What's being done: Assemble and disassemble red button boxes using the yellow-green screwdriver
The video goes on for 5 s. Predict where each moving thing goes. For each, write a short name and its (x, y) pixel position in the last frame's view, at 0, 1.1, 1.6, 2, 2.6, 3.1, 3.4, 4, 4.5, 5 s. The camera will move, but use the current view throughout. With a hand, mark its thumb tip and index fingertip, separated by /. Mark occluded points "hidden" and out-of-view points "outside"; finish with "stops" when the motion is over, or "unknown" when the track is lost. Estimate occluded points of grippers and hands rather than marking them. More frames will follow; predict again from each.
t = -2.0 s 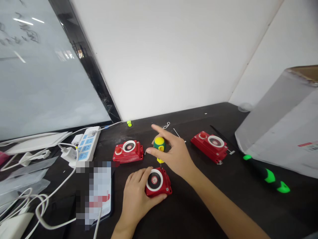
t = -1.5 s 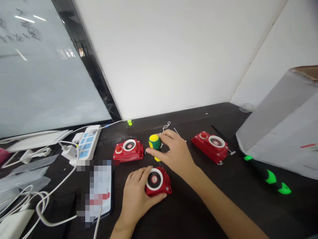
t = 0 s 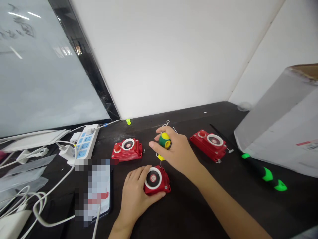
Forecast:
yellow-green screwdriver: (163, 145) (167, 146) (165, 146) (169, 147) (170, 147) (173, 144) (173, 141) (173, 136) (174, 138) (175, 135)
small silver screw: hidden hidden hidden hidden (158, 165) (160, 162) (163, 156) (164, 151) (166, 153) (169, 155)
right hand: (155, 141)/(157, 131) (165, 142)/(159, 130) (160, 147)/(161, 133) (163, 144)/(163, 131) (169, 142)/(163, 132) (173, 138)/(167, 131) (172, 135)/(168, 132) (170, 129)/(171, 129) (172, 130)/(172, 130) (172, 127)/(173, 128)

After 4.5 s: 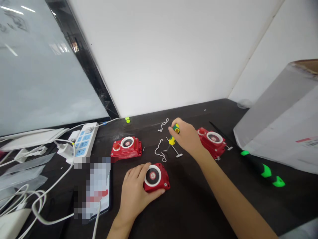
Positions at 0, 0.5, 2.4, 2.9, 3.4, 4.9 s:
yellow-green screwdriver: (174, 135) (175, 133) hidden (209, 151) (177, 162) (164, 167)
left hand: (159, 188)/(151, 165) (159, 188)/(151, 165) (176, 156)/(177, 159) (155, 204)/(152, 182) (146, 193)/(138, 165) (148, 192)/(142, 167)

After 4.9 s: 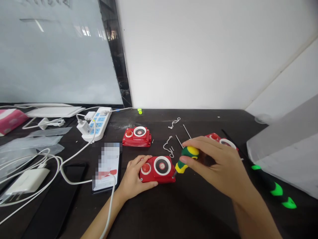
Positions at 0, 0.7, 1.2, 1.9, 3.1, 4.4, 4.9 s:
yellow-green screwdriver: (185, 159) (182, 157) (182, 160) (184, 156) (185, 154) (180, 154) (184, 154)
right hand: (184, 155)/(184, 148) (181, 159)/(184, 143) (180, 164)/(180, 145) (190, 152)/(184, 142) (185, 150)/(188, 145) (190, 150)/(177, 144) (187, 152)/(188, 146)

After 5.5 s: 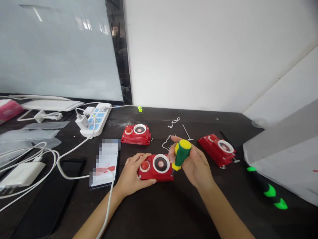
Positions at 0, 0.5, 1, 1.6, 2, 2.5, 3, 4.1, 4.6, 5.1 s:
yellow-green screwdriver: (181, 154) (183, 154) (184, 152) (186, 153) (187, 152) (182, 150) (183, 149) (189, 150) (188, 151) (192, 151)
right hand: (191, 147)/(178, 143) (192, 149)/(183, 143) (190, 147)/(188, 144) (190, 148)/(187, 141) (184, 151)/(187, 142) (185, 146)/(182, 144) (192, 144)/(183, 141) (182, 147)/(191, 141) (188, 146)/(187, 140) (202, 146)/(193, 134)

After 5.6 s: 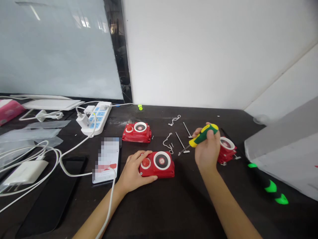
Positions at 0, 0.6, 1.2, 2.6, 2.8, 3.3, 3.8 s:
yellow-green screwdriver: (201, 137) (195, 134) (195, 135) (160, 160) (157, 160) (153, 160) (151, 154)
small silver screw: (179, 154) (177, 144) hidden hidden hidden hidden hidden
right hand: (210, 129)/(208, 125) (195, 131)/(204, 128) (196, 131)/(204, 128) (157, 159)/(163, 144) (152, 159)/(159, 145) (148, 160)/(154, 146) (145, 152)/(152, 144)

